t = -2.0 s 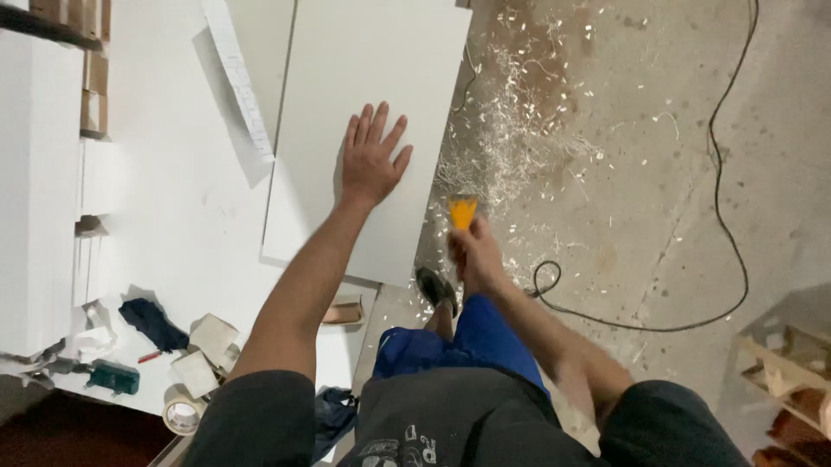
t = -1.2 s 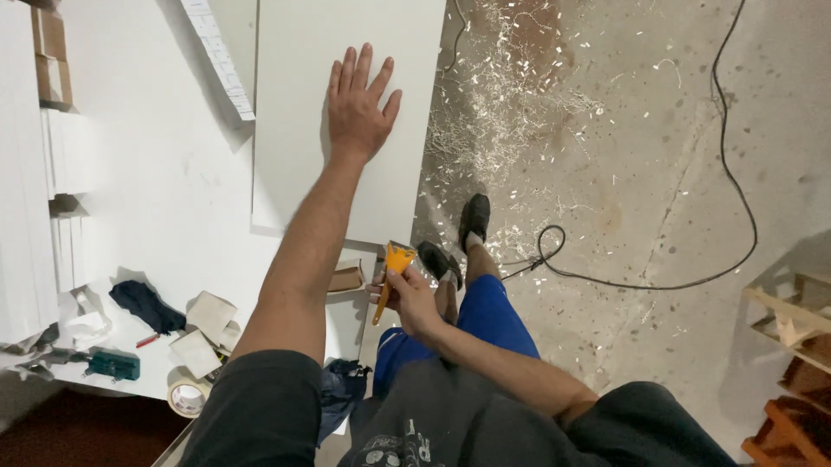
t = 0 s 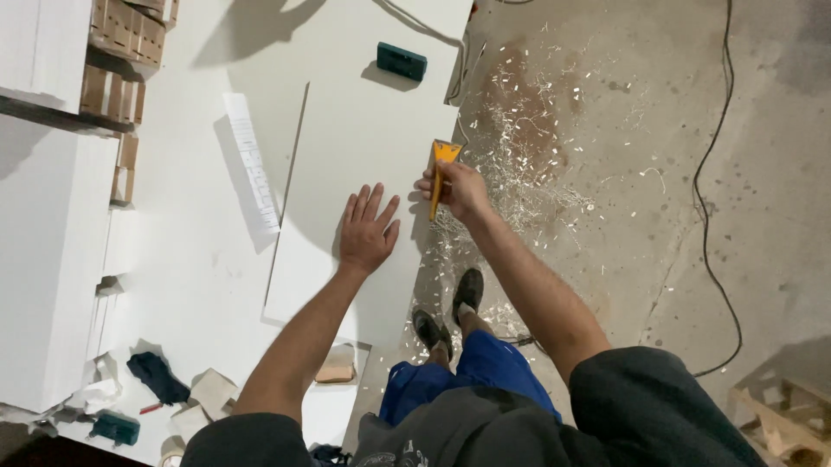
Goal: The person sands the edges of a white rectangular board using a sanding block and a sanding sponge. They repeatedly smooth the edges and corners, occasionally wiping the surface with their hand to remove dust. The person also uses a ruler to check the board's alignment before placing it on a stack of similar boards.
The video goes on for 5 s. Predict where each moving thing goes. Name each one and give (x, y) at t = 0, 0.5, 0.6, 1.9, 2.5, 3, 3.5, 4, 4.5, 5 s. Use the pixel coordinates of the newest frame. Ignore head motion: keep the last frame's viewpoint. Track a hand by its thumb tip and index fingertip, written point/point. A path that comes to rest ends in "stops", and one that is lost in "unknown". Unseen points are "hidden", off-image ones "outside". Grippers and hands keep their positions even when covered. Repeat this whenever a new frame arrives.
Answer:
yellow scraper: (441, 169) (502, 172) (506, 209) (322, 407) stops
small wooden sanding block: (335, 371) (335, 371) (335, 371) (319, 367) (429, 331) (423, 277) (427, 256) (398, 350) (404, 305) (407, 287)
left hand: (397, 219)/(399, 197) (399, 219)/(399, 199) (397, 216)/(398, 197) (221, 372)/(217, 372) (391, 234)/(378, 210) (398, 233)/(389, 200) stops
right hand: (443, 160)/(437, 165) (501, 177)/(496, 178) (505, 216)/(501, 214) (323, 381)/(308, 366) (432, 338)/(431, 318) (417, 286)/(420, 270) (420, 269)/(428, 251) (398, 361)/(399, 349) (401, 318)/(400, 305) (398, 305)/(399, 290)

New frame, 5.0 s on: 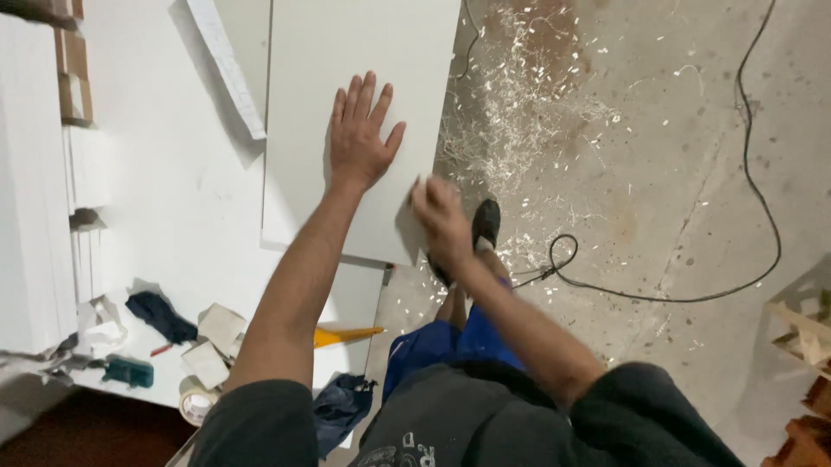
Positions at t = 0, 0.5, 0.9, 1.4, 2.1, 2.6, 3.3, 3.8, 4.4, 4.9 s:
small wooden sanding block: (419, 191) (434, 176) (436, 139) (422, 161) (451, 51) outside outside outside outside (416, 188)
left hand: (402, 121)/(390, 86) (405, 126)/(391, 87) (406, 129)/(393, 89) (407, 127)/(394, 89) (408, 132)/(396, 90) (411, 133)/(400, 92) (404, 132)/(398, 97) (391, 124)/(392, 94) stops
right hand: (411, 215)/(410, 194) (427, 191)/(430, 175) (426, 157)/(426, 138) (419, 173)/(410, 161) (443, 66)/(444, 42) outside outside outside outside (408, 199)/(409, 209)

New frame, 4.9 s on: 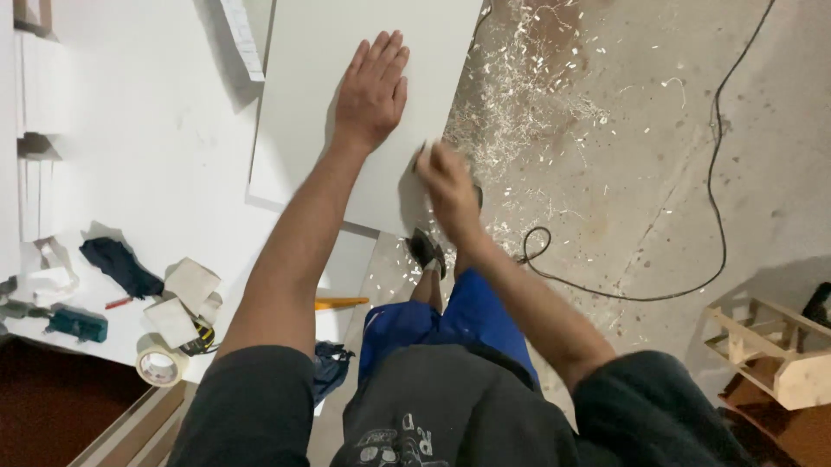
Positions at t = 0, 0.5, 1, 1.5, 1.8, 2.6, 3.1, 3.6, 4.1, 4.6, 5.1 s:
small wooden sanding block: (426, 153) (401, 238) outside (371, 284) (365, 280) (352, 270) (352, 270) (352, 270) (352, 270) (351, 262) (421, 210)
left hand: (404, 77)/(409, 48) (406, 77)/(409, 46) (405, 87)/(407, 55) (402, 82)/(405, 52) (374, 62)/(370, 37) (369, 65)/(363, 39) stops
right hand: (421, 162)/(419, 173) (408, 255)/(399, 241) outside (376, 301)/(362, 294) (324, 288)/(316, 276) outside (392, 260)/(394, 248) (406, 232)/(410, 230) (414, 213)/(417, 216) (341, 273)/(331, 265) (424, 215)/(416, 229)

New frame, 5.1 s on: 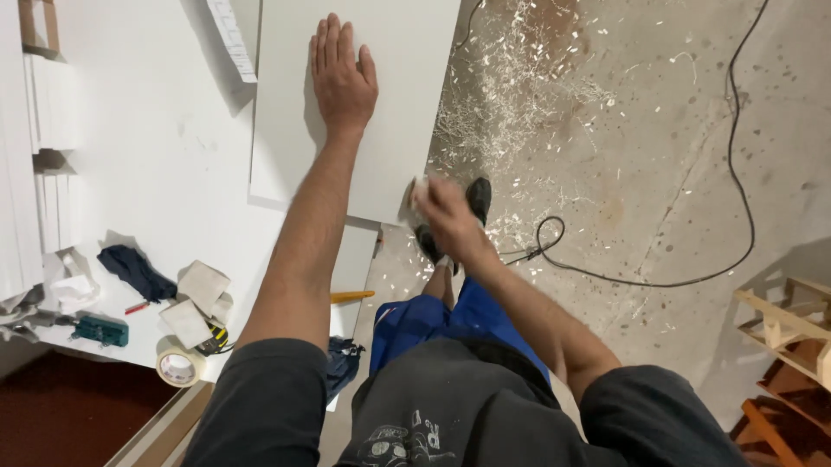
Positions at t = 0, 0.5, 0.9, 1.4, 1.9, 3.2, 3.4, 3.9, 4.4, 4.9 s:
small wooden sanding block: (419, 192) (413, 205) (407, 210) (349, 265) (356, 263) (416, 204) (409, 215) (406, 222) (352, 273) (356, 266)
right hand: (422, 196)/(415, 211) (428, 217)/(411, 204) (416, 225)/(404, 211) (353, 278)/(338, 268) (414, 218)/(412, 211) (435, 218)/(410, 221) (427, 234)/(406, 238) (423, 240)/(402, 242) (338, 280)/(387, 270) (413, 218)/(412, 206)

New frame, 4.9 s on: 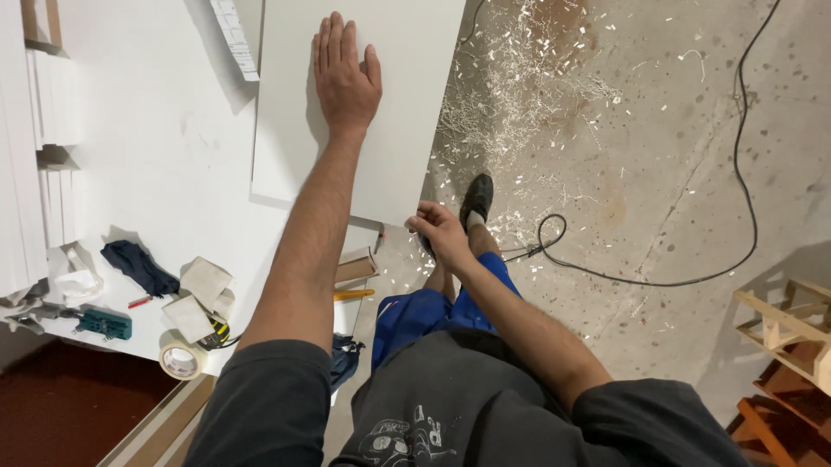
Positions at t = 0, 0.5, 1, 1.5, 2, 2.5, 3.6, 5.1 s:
small wooden sanding block: (355, 267) (355, 267) (355, 267) (355, 267) (355, 267) (355, 267) (346, 271) outside
right hand: (411, 219)/(410, 207) (415, 205)/(412, 208) (443, 85)/(438, 88) outside outside (420, 183)/(421, 183) (344, 279)/(335, 269) outside

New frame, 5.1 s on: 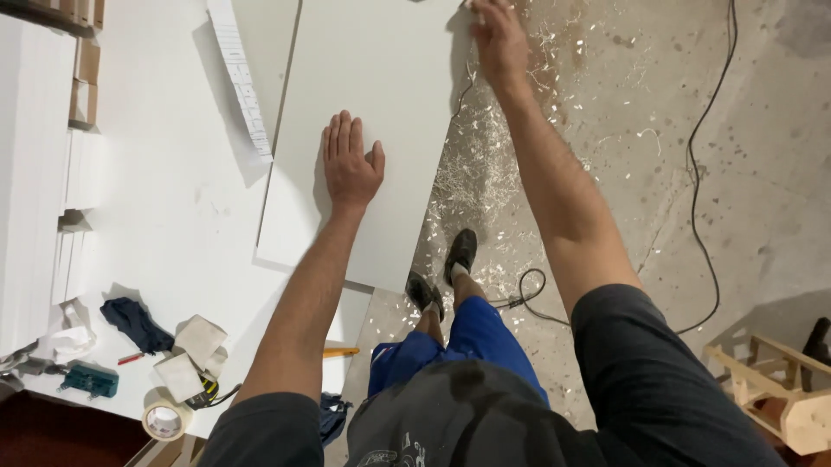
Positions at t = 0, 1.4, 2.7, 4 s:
white rectangular board: (366, 136) (394, 146) (436, 71) (386, 150)
small wooden sanding block: (474, 6) (334, 330) stops
left hand: (378, 141)/(358, 120) (324, 193)/(301, 187) (315, 79)/(201, 19) (365, 153)/(312, 129)
right hand: (472, 27)/(473, 6) (436, 170)/(445, 189) (525, 126)/(504, 118) (444, 154)/(480, 149)

